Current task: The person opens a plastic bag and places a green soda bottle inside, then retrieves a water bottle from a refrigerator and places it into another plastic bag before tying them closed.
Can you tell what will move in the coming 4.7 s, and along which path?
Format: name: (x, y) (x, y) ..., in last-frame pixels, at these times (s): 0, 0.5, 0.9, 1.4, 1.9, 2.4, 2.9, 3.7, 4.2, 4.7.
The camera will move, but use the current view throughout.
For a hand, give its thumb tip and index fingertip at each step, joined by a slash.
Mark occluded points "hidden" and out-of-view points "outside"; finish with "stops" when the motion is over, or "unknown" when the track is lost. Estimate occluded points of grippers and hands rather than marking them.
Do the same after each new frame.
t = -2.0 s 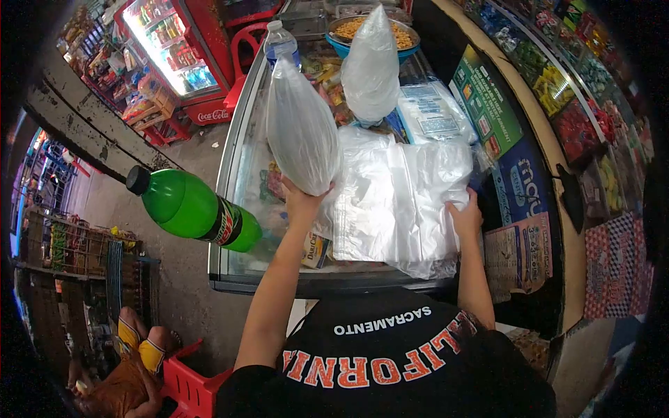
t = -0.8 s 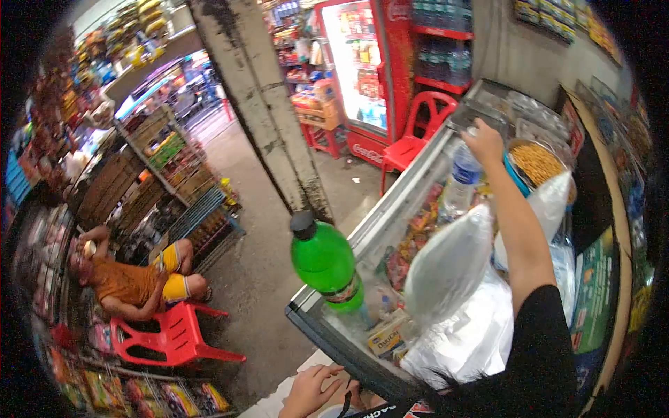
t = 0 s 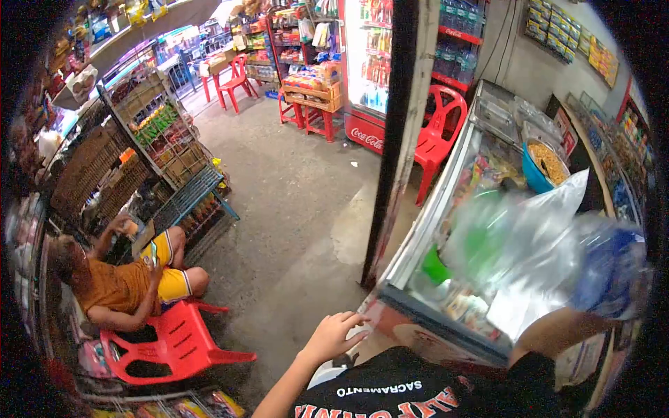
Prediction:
clear water bottle with blue label: (554, 256) (312, 214) (297, 160) (353, 133) (408, 118) (446, 64) (454, 62) (455, 62) hidden hidden
left hand: (366, 334)/(366, 321) (256, 273)/(255, 270) (232, 262)/(229, 265) (281, 161)/(279, 163) (348, 130)/(347, 133) (375, 118)/(372, 121) (381, 108)/(379, 111) (416, 98)/(414, 102) (406, 116)/(414, 122) (310, 149)/(301, 156)
right hand: (627, 256)/(626, 238) (295, 187)/(304, 183) (289, 135)/(295, 132) (349, 111)/(354, 111) (413, 95)/(417, 95) (445, 48)/(449, 48) (451, 46)/(456, 47) (435, 107)/(434, 111) (405, 136)/(405, 140) (309, 159)/(325, 169)

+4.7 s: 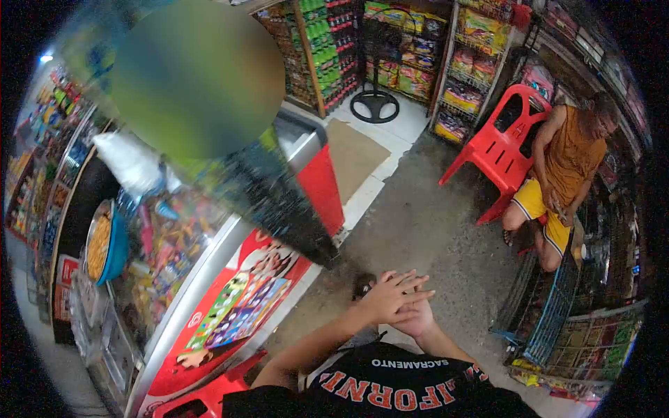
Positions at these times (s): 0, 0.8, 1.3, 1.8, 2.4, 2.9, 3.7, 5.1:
green soda bottle: (245, 127) (245, 127) (245, 127) (234, 127) (170, 164) (164, 90) stops
bottle covered in translucent plastic bags: (176, 100) (176, 100) (176, 100) (176, 100) (176, 100) (169, 89) (198, 111) (192, 59)
bunch of thin clear plastic bags: hidden hidden hidden (185, 114) (185, 114) (185, 114) (185, 114) (178, 79)
left hand: (417, 314)/(431, 294) (340, 71)/(333, 63) (286, 75)/(276, 60) (255, 108)/(248, 123) (201, 144)/(193, 163) (184, 82)/(176, 74) (218, 98)/(211, 112) (227, 61)/(218, 59)
right hand: (416, 278)/(387, 274) (382, 77)/(379, 78) (299, 58)/(297, 59) (232, 70)/(232, 74) (201, 85)/(202, 91) (184, 86)/(154, 101) (217, 91)/(194, 110) (169, 66)/(163, 64)

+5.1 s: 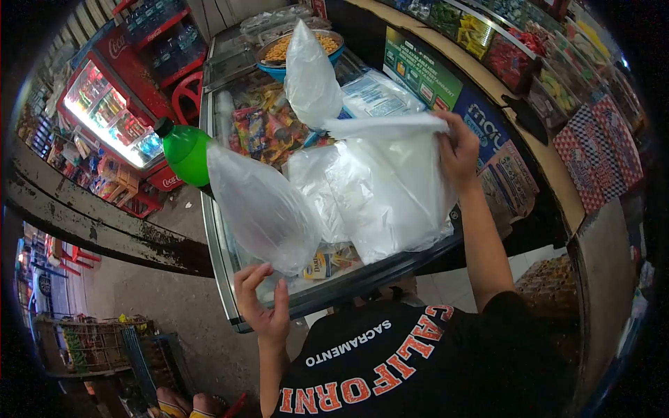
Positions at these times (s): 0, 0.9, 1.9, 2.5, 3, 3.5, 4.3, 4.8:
bunch of thin clear plastic bags: (402, 157) (360, 166) (314, 275) (301, 265) (262, 292) (236, 281) (250, 260) (296, 285)
single clear plastic bag: hidden hidden hidden hidden hidden (283, 194) (243, 144) (280, 217)
left hand: (282, 281)/(266, 265) (329, 277)/(260, 222) (315, 245)/(300, 208) (241, 262)/(262, 253) (182, 273)/(191, 260) (162, 260)/(170, 248) (148, 223)/(164, 217) (261, 235)/(270, 239)
right hand: (440, 131)/(439, 113) (367, 212)/(354, 197) (305, 231)/(303, 230) (321, 199)/(307, 215) (321, 265)/(327, 272) (338, 117)/(303, 118) (283, 83)/(249, 82) (308, 205)/(305, 206)

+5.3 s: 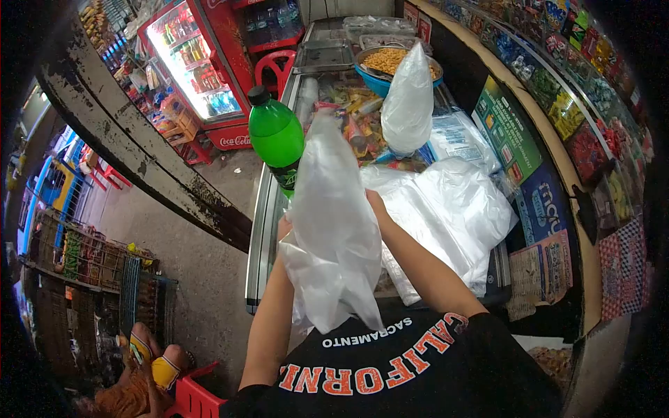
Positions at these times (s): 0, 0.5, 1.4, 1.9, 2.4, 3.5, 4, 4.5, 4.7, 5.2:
bottle covered in translucent plastic bags: (332, 188) (332, 188) (332, 188) (332, 188) (332, 188) (333, 194) (328, 211) stops
bunch of thin clear plastic bags: (319, 287) (308, 293) (328, 310) (326, 310) (327, 329) (279, 284) (315, 317) (318, 323) (325, 322) (335, 335)
single clear plastic bag: (334, 214) (332, 214) (333, 221) (333, 219) (336, 215) (332, 196) (327, 213) stops
left hand: (299, 207)/(306, 216) (270, 240)/(279, 247) (294, 261)/(295, 264) (282, 265)/(288, 269) (324, 316)/(320, 301) (348, 250)/(302, 215) (291, 282)/(307, 267) (251, 282)/(267, 282) (271, 291)/(279, 290) (281, 319)/(291, 292)
right hand: (354, 190)/(349, 198) (354, 208)/(354, 209) (361, 213)/(362, 211) (360, 212)/(362, 210) (361, 210)/(363, 206) (332, 249)/(356, 204) (357, 286)/(375, 231) (362, 283)/(361, 268) (370, 294)/(381, 252) (339, 291)/(340, 286)

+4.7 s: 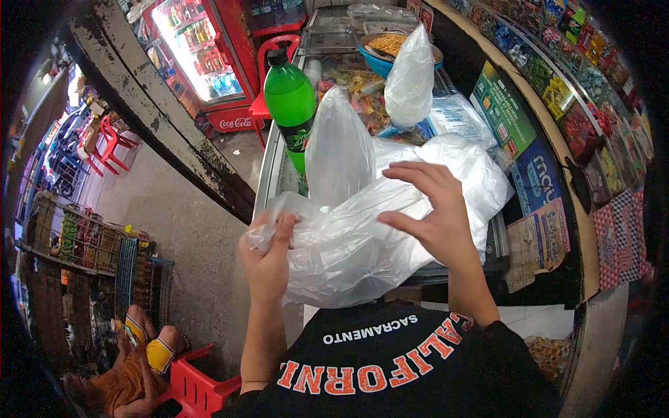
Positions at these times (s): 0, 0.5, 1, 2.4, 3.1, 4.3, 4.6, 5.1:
bunch of thin clear plastic bags: (340, 251) (351, 261) (344, 256) (333, 271) (294, 237) (338, 243) (342, 229) (344, 233)
single clear plastic bag: hidden hidden hidden (340, 167) (348, 139) stops
left hand: (288, 216)/(295, 219) (300, 236)/(308, 216) (332, 213)/(333, 188) (318, 208)/(315, 196) (288, 144)/(279, 141) (343, 197)/(372, 187) (330, 194)/(332, 189) (349, 199)/(348, 189)
right hand: (386, 216)/(394, 178) (356, 215)/(355, 213) (351, 207)/(347, 210) (370, 189)/(371, 181) (375, 134)/(380, 122) (350, 246)/(343, 198) (368, 199)/(369, 199) (368, 197)/(366, 189)

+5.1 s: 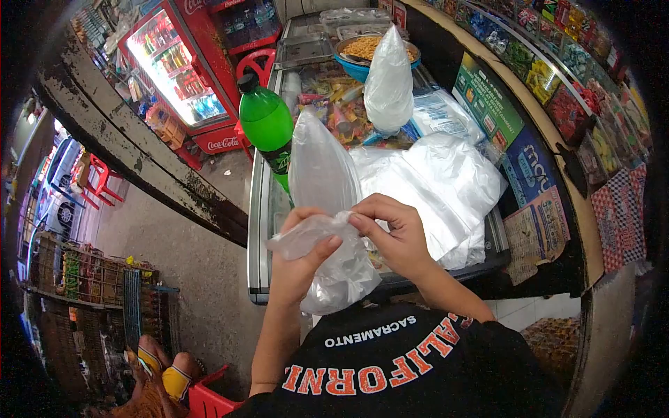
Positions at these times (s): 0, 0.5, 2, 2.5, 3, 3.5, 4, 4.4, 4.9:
bunch of thin clear plastic bags: (331, 263) (332, 259) (234, 218) hidden hidden hidden (279, 273) (301, 271) (279, 279)
single clear plastic bag: hidden hidden (301, 196) (327, 203) (325, 203) (326, 200) (325, 202) (323, 185) (323, 179)
left hand: (332, 230)/(330, 219) (320, 225)/(320, 215) (242, 185)/(247, 163) unknown
right hand: (351, 224)/(349, 216) (354, 224)/(349, 226) (391, 111)/(363, 100) (365, 195)/(359, 193) (352, 181)/(355, 183) (361, 218)/(358, 209) (363, 158)/(362, 152) (318, 201)/(343, 137) (336, 232)/(353, 192)

